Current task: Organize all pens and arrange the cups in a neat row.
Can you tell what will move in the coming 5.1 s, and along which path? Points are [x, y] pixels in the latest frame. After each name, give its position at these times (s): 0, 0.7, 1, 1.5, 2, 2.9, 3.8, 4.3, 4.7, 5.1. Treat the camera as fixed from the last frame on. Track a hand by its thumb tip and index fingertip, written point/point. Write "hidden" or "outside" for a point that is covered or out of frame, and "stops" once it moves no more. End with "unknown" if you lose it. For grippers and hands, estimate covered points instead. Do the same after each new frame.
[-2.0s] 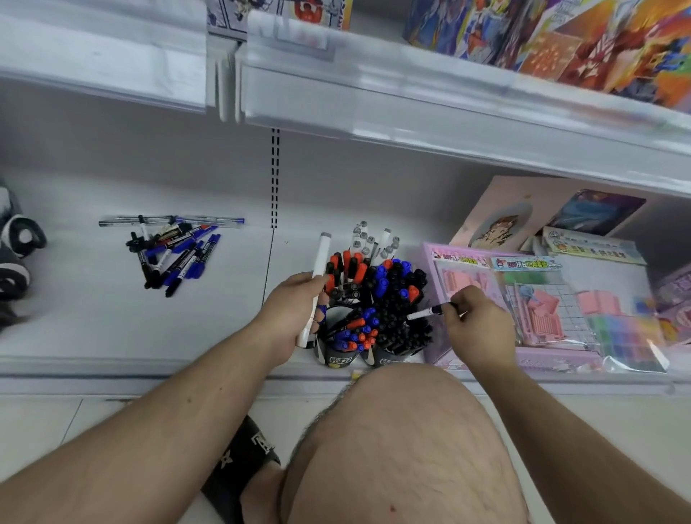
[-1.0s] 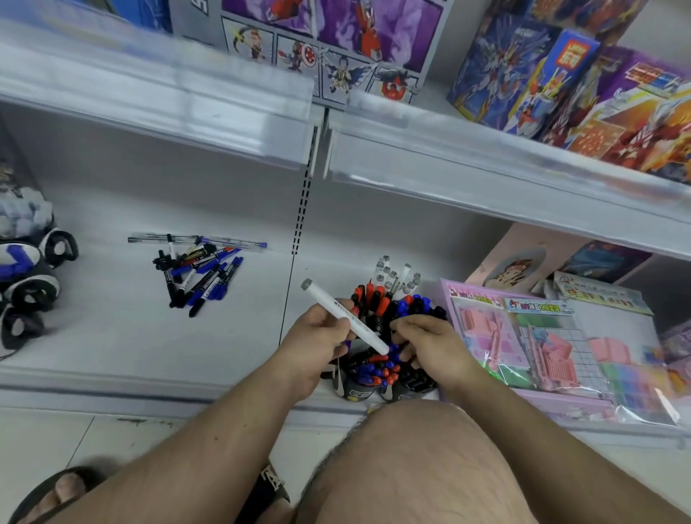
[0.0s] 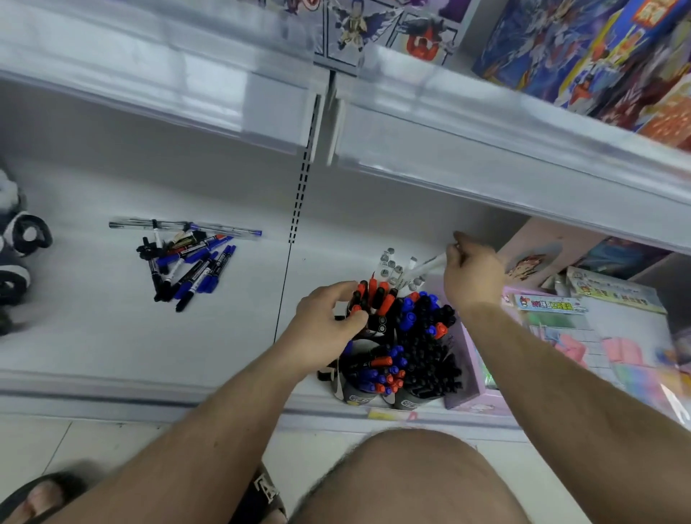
pair of black markers: hidden hidden hidden hidden hidden [224, 350] [252, 247] [399, 303] [467, 348] [450, 345]
pair of white markers with black caps: hidden hidden hidden hidden hidden [219, 317] [187, 344] [348, 374] [402, 389] [342, 372]
bunch of blue markers: [203, 273] [203, 273] [203, 273] [203, 273] [186, 290] [237, 344] [223, 314] [359, 363] [398, 374] [341, 359]
left hand: [362, 306]/[356, 277] [335, 316]/[335, 287] [287, 300]/[295, 275] [108, 272]/[124, 259] [86, 295]/[94, 282] [101, 294]/[112, 282] [191, 314]/[238, 354] [380, 435]/[385, 444] [435, 418]/[438, 420] [372, 402]/[396, 377]
right hand: [456, 245]/[455, 233] [386, 268]/[399, 254] [301, 268]/[303, 229] [206, 301]/[224, 288] [115, 256]/[212, 260] [207, 331]/[217, 323] [186, 289]/[194, 282] [332, 335]/[334, 339] [435, 340]/[396, 377] [452, 325]/[436, 376]

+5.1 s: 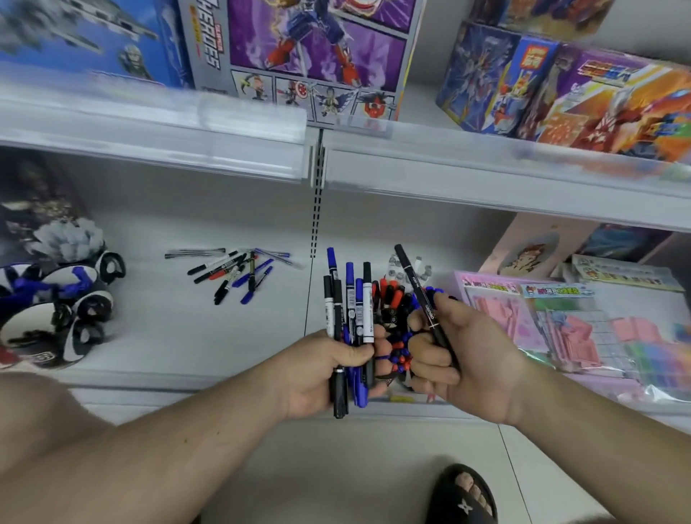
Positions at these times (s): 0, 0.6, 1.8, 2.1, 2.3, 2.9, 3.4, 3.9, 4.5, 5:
pair of black markers: [425, 306] [395, 315] [378, 314] [425, 307] [442, 308] [384, 328] hidden hidden hidden hidden
pair of white markers with black caps: [350, 335] [351, 331] [332, 313] [335, 314] [331, 319] [321, 320] [315, 320] [319, 314] [329, 305] [381, 280]
bunch of blue markers: [350, 327] [353, 323] [307, 293] [320, 298] [321, 302] [313, 302] [298, 299] [294, 282] [303, 271] [300, 292]
left hand: [374, 355]/[390, 336] [381, 342]/[394, 335] [360, 308]/[360, 327] [360, 313]/[365, 317] [347, 321]/[357, 319] [337, 322]/[351, 317] [330, 320]/[342, 315] [336, 316]/[350, 310] [349, 308]/[363, 310] [341, 317]/[348, 323]
right hand: [428, 293]/[414, 327] [396, 335]/[374, 333] [378, 343]/[363, 357] [424, 330]/[414, 339] [453, 324]/[454, 337] [401, 341]/[401, 350] [386, 339]/[395, 336] [353, 336]/[370, 309] [350, 256]/[355, 293] [385, 267]/[370, 276]

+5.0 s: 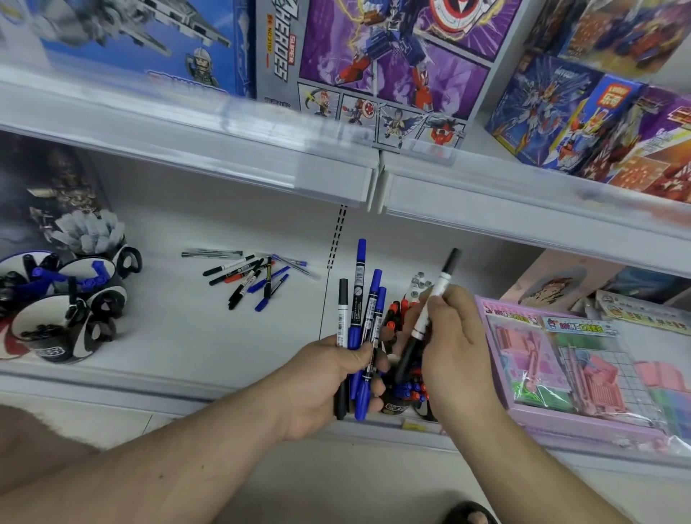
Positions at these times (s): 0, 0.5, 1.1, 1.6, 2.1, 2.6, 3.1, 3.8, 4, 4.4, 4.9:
pair of white markers with black caps: [426, 313] [383, 328] [385, 358] [407, 363] [391, 379] [388, 379] [408, 358] [509, 375] [497, 378] [469, 377] hidden
bunch of blue markers: [365, 333] [375, 314] [356, 336] [338, 312] [356, 315] [343, 309] [342, 319] [394, 343] [395, 348] [383, 347] [371, 344]
left hand: [377, 347]/[385, 354] [365, 374]/[389, 378] [360, 328]/[385, 353] [363, 316]/[366, 328] [376, 339]/[374, 340] [374, 323]/[384, 330] [377, 325]/[389, 328] [418, 351]/[415, 357] [416, 359]/[413, 366] [404, 358]/[402, 364] [392, 356]/[387, 362]
right hand: [430, 300]/[415, 307] [348, 331]/[362, 353] [375, 316]/[363, 349] [389, 314]/[367, 329] [379, 388]/[359, 379] [365, 391]/[359, 386] [435, 350]/[424, 359] [525, 365]/[521, 371] [513, 361]/[518, 377] [477, 353]/[482, 370] [442, 351]/[471, 337]

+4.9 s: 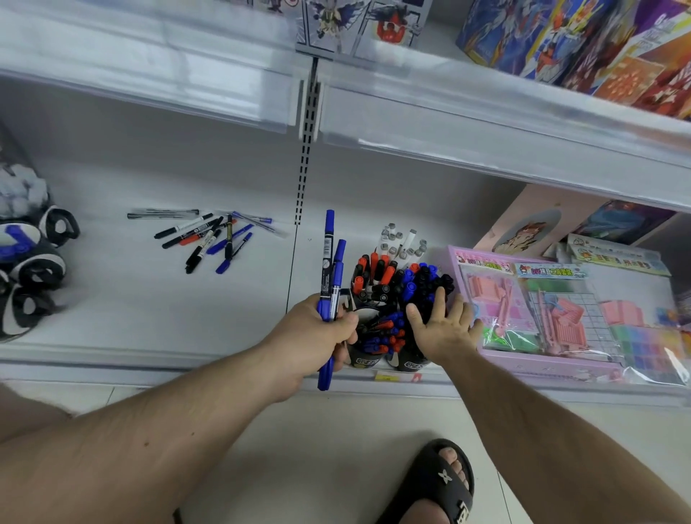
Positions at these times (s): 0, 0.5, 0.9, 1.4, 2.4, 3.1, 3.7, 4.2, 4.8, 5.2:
bunch of blue markers: [329, 300] [335, 301] [353, 302] [352, 300] [369, 337] [380, 318] hidden hidden hidden hidden
left hand: [353, 312]/[347, 319] [357, 309]/[353, 325] [368, 312]/[378, 328] [360, 365]/[381, 354] [335, 309]/[318, 331] [326, 298]/[327, 302] [330, 297]/[334, 309] [306, 285]/[312, 292] [153, 226]/[167, 229] [131, 247]/[137, 236]
right hand: [412, 304]/[442, 288] [406, 283]/[417, 284] [361, 265]/[362, 286] [324, 302]/[323, 318] [369, 302]/[373, 307] [409, 291]/[404, 289] [344, 312]/[360, 294] [317, 298]/[340, 268] [231, 251]/[250, 238] [241, 260]/[256, 241]

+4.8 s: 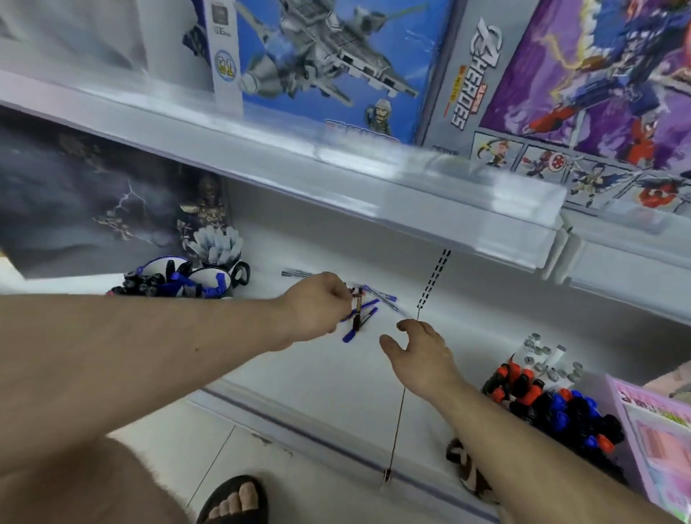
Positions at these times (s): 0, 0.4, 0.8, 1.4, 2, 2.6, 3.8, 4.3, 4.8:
bunch of blue and black pens: [361, 318] [361, 318] [361, 318] [359, 317] [329, 358] [324, 377] [318, 377] [320, 380] [288, 353]
red-capped marker: [330, 303] [330, 303] [330, 303] [330, 303] [303, 327] [305, 333] [370, 349] [379, 355] [386, 359]
cream pen with black ends: hidden hidden [313, 304] [313, 304] [284, 324] [281, 308] stops
slim black marker: [324, 298] [324, 298] [324, 298] [324, 298] [296, 315] [318, 303] stops
left hand: [341, 305]/[347, 308] [302, 311]/[305, 301] [285, 330]/[286, 319] [290, 339]/[293, 329] [287, 355]/[290, 347] [311, 415]/[306, 397] [302, 318]/[304, 330] [353, 385]/[341, 381] [305, 346]/[299, 345]
right hand: [384, 335]/[397, 323] [374, 337]/[387, 320] [350, 327]/[364, 311] [373, 323]/[376, 304] [332, 359]/[328, 335] [319, 380]/[326, 369] [324, 376]/[317, 360] [350, 332]/[340, 344] [379, 353]/[416, 365]

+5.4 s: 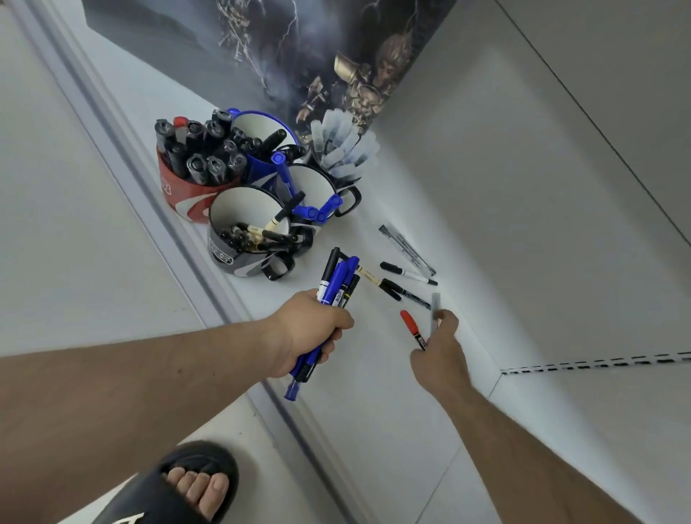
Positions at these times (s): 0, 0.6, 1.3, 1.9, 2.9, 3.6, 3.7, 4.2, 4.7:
bunch of blue and black pens: [325, 317] [306, 310] [310, 338] [331, 385] [337, 388] [358, 392] [356, 395] [360, 397] [359, 384]
red-capped marker: [416, 333] [407, 334] [396, 335] [403, 421] [446, 463] [414, 397] [408, 385] [402, 398] [396, 412]
bunch of clear grey pens: [408, 250] [399, 245] [387, 341] [385, 404] [433, 460] [415, 384] [410, 391] [411, 395] [427, 402]
thin white pen with black cap: [408, 273] [392, 270] [388, 354] [382, 462] [413, 500] [370, 442] [367, 443] [373, 451] [377, 427]
cream pen with black ends: [374, 280] [374, 280] [366, 333] [374, 405] [414, 446] [392, 364] [388, 371] [399, 376] [389, 364]
slim black marker: [408, 295] [408, 295] [408, 408] [393, 512] [402, 477] [364, 399] [362, 403] [368, 403] [365, 395]
left hand: [350, 323]/[336, 314] [330, 321]/[316, 308] [337, 342]/[321, 335] [354, 391]/[349, 390] [371, 394]/[356, 390] [415, 384]/[414, 391] [413, 390]/[411, 395] [415, 393]/[417, 409] [406, 400]/[416, 401]
right hand: [425, 353]/[440, 312] [402, 263]/[400, 248] [371, 351]/[397, 353] [375, 428]/[390, 424] [400, 484]/[403, 471] [370, 387]/[376, 359] [366, 393]/[370, 361] [381, 391]/[431, 347] [391, 398]/[405, 348]

